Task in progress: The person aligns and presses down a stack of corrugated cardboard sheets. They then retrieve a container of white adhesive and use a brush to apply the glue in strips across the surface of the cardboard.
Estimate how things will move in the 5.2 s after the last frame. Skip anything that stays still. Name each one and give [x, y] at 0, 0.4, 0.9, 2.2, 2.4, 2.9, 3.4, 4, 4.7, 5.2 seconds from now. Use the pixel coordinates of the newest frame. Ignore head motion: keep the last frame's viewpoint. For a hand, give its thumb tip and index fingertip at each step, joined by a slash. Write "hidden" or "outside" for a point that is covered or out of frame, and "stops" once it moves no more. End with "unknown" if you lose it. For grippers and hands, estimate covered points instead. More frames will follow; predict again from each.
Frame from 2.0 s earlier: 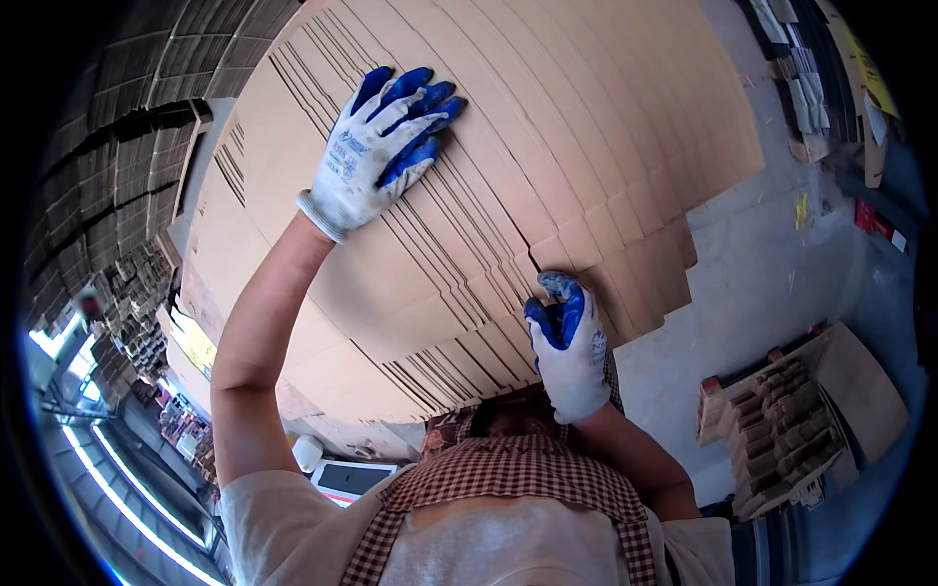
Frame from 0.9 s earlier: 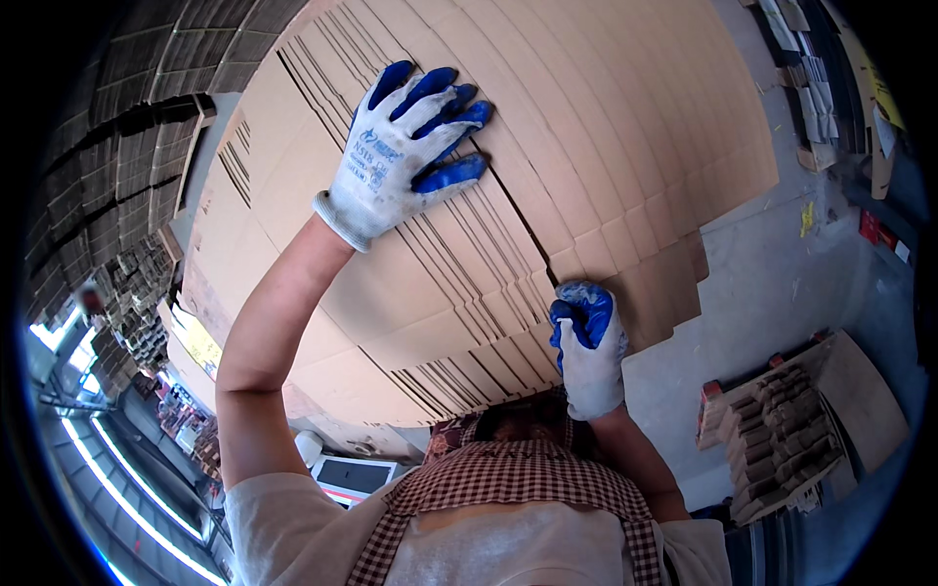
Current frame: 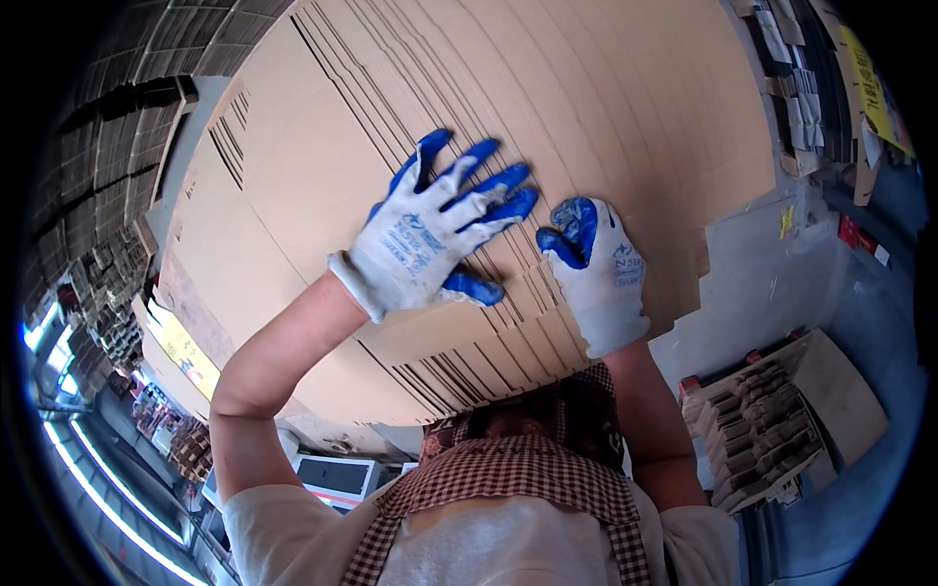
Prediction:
fanned stack of brown cardboard sheets: [498, 198] [499, 198] [502, 208] [494, 209] [495, 206] [488, 213] [485, 225] [485, 222] [495, 228] [489, 228]
left hand: [503, 302]/[532, 193] [503, 306]/[530, 198] [477, 330]/[503, 224] [514, 327]/[549, 229] [511, 329]/[547, 231] [495, 312]/[503, 241] [492, 319]/[502, 241] [483, 318]/[516, 224] [459, 254]/[482, 195] [445, 195]/[495, 185]
right hand: [544, 240]/[574, 206] [550, 234]/[580, 205] [552, 234]/[582, 204] [561, 233]/[580, 211] [560, 232]/[584, 211] [551, 239]/[575, 209] [523, 247]/[556, 214] [524, 246]/[554, 215] [531, 240]/[559, 213] [520, 223]/[548, 196]

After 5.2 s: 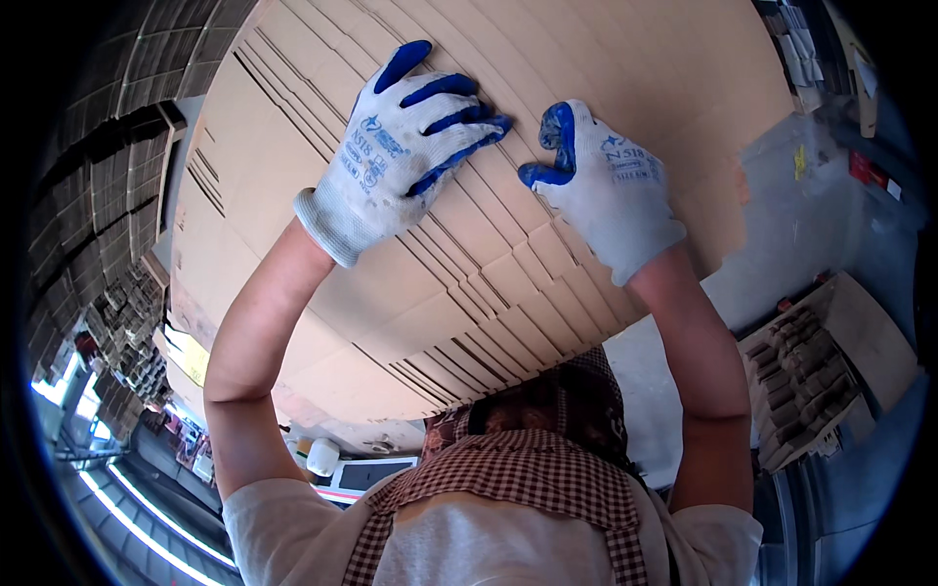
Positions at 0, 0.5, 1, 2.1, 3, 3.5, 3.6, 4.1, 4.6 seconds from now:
left hand: [447, 146]/[500, 125] [489, 220]/[516, 165] [483, 237]/[504, 166] [496, 188]/[517, 171] [500, 201]/[513, 176] [476, 204]/[509, 162] [476, 201]/[503, 169] [489, 211]/[496, 202] [495, 217]/[510, 200]
right hand: [535, 168]/[560, 135] [535, 165]/[564, 130] [536, 163]/[561, 129] [531, 165]/[559, 125] [525, 190]/[556, 129] [535, 187]/[555, 130] [534, 188]/[555, 131] [537, 180]/[560, 125] [537, 178]/[559, 125]

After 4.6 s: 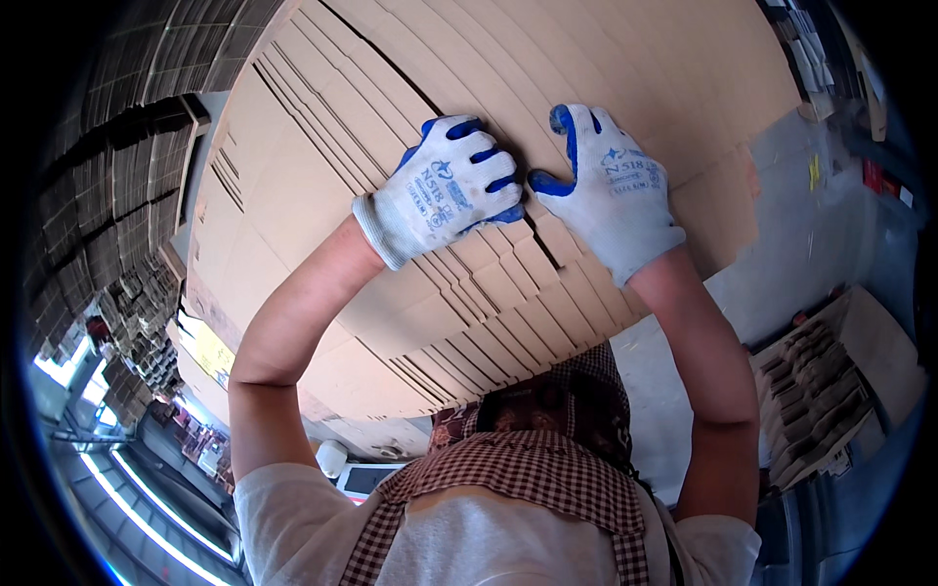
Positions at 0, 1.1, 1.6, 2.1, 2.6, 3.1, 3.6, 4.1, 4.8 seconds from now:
fanned stack of brown cardboard sheets: [510, 176] [529, 178] [538, 176] [533, 168] [534, 172] [525, 180] [517, 177] [520, 175] [483, 178]
left hand: [502, 211]/[517, 193] [450, 102]/[471, 57] [469, 119]/[480, 73] [532, 162]/[564, 131] [519, 177]/[543, 135] [453, 167]/[472, 120] [462, 169]/[478, 113] [471, 170]/[489, 116] [473, 251]/[473, 163]
right hand: [542, 172]/[563, 123] [578, 267]/[590, 245] [616, 230]/[634, 208] [608, 188]/[627, 159] [621, 187]/[638, 163] [571, 296]/[591, 264] [570, 290]/[584, 275] [576, 283]/[593, 266] [515, 213]/[524, 191]

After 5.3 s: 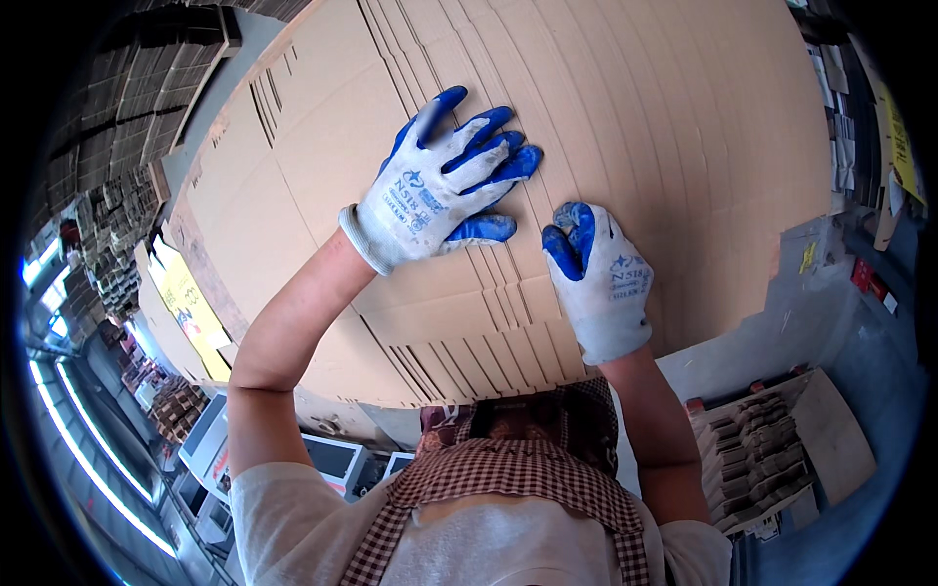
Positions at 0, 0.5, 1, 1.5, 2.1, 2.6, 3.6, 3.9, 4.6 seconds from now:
fanned stack of brown cardboard sheets: [525, 188] [526, 184] [544, 188] [573, 199] [574, 198] [561, 203] [540, 186] [536, 184] [550, 205]
left hand: [514, 237]/[536, 158] [520, 209]/[532, 168] [514, 201]/[533, 142] outside outside [517, 153]/[534, 79] [510, 225]/[544, 201] [520, 217]/[554, 200] [507, 209]/[538, 187]
right hand: [555, 233]/[572, 214] [555, 232]/[571, 215] [566, 246]/[581, 225] [556, 346]/[570, 331] [556, 340]/[568, 317] [541, 371]/[563, 328] [571, 270]/[584, 233] [577, 263]/[587, 226] [575, 276]/[588, 238]

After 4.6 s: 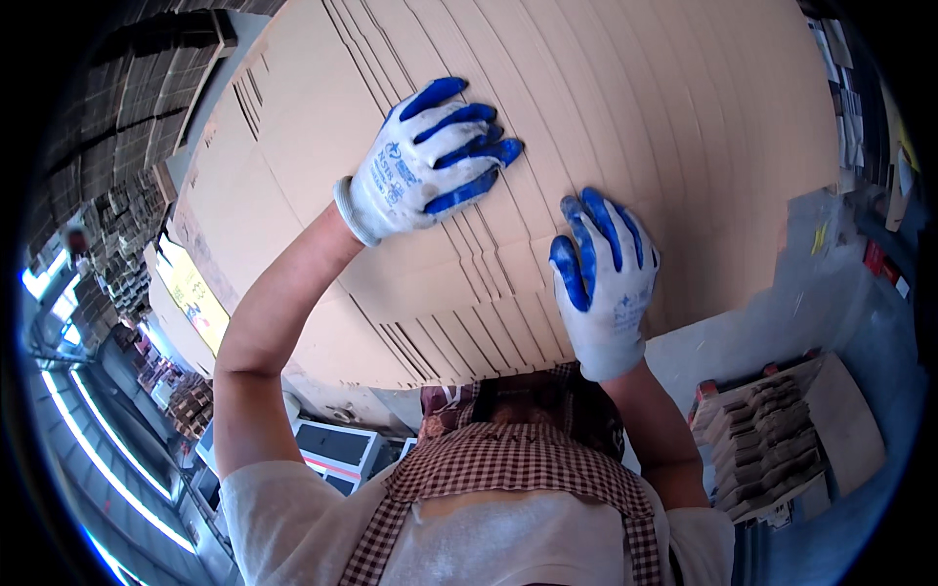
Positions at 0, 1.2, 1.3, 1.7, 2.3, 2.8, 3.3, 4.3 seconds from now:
fanned stack of brown cardboard sheets: [520, 176] [500, 204] [501, 204] [501, 210] [485, 204] stops
left hand: [476, 182]/[505, 157] [488, 184]/[513, 148] [487, 181]/[512, 146] [448, 242]/[468, 213] [454, 301]/[493, 217] [446, 294]/[472, 217] [450, 290]/[477, 216] [453, 297]/[481, 211]
right hand: [553, 249]/[563, 208] [517, 296]/[553, 273] [518, 297]/[555, 276] [536, 264]/[557, 245] [504, 237]/[537, 212] [516, 211]/[546, 196] [518, 196]/[543, 173] [518, 195]/[548, 165]

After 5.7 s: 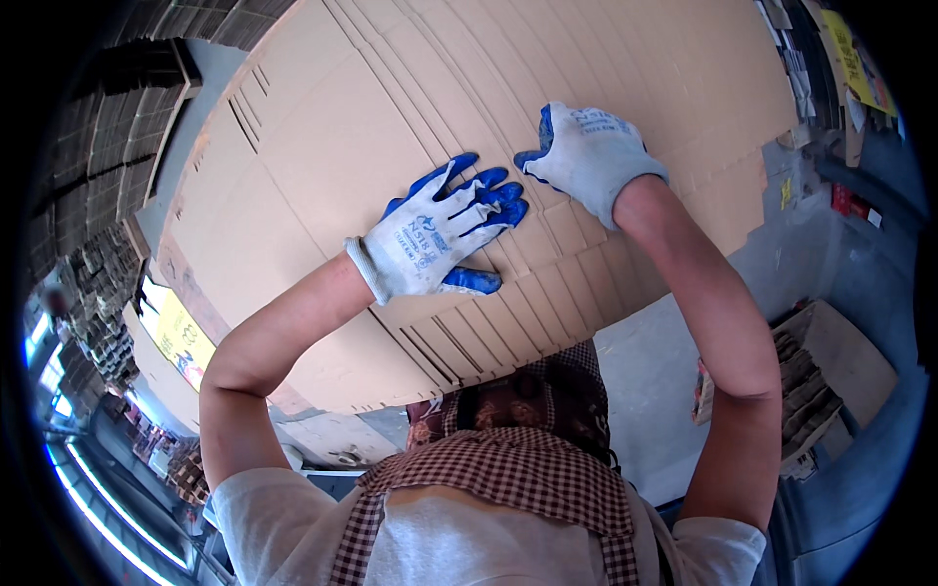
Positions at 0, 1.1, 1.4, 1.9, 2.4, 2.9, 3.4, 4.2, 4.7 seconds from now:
fanned stack of brown cardboard sheets: [510, 176] [520, 176] [522, 182] [521, 189] [513, 185] [515, 182] [510, 184] [492, 177] [486, 175]
left hand: [495, 288]/[520, 210] [503, 257]/[523, 175] [429, 144]/[447, 88] [440, 141]/[452, 87] [429, 140]/[450, 87] unknown
right hand: [535, 155]/[561, 136] [546, 152]/[569, 128] [563, 211]/[583, 186] [515, 329]/[530, 282] [519, 297]/[520, 275] [529, 292]/[534, 272] [511, 230]/[527, 197] [496, 244]/[518, 197] [498, 244]/[520, 197]

